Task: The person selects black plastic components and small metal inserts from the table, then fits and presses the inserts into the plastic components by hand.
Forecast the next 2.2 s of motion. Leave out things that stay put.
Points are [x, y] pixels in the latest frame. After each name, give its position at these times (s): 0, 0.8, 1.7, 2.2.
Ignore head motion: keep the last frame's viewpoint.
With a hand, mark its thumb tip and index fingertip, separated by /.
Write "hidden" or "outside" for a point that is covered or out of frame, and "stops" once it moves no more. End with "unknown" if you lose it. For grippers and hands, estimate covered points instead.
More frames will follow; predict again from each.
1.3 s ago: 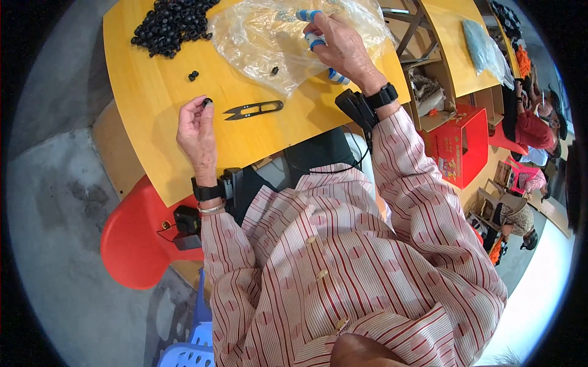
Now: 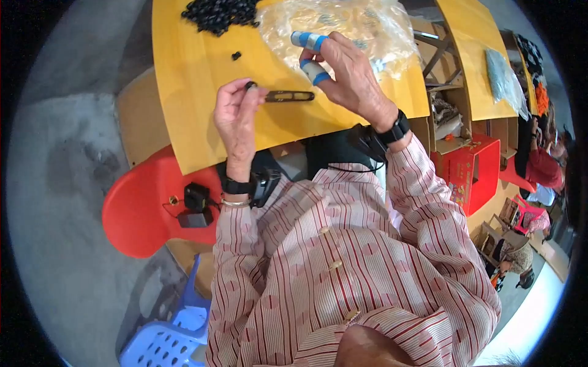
small round black plastic component: [251, 85] [248, 97] [263, 105] [278, 119]
left hand: [254, 89]/[248, 80] [250, 102]/[243, 92] [266, 110]/[256, 98] [281, 128]/[272, 109]
right hand: [316, 65]/[302, 42] [283, 114]/[277, 91] [290, 124]/[287, 103] [305, 118]/[300, 99]

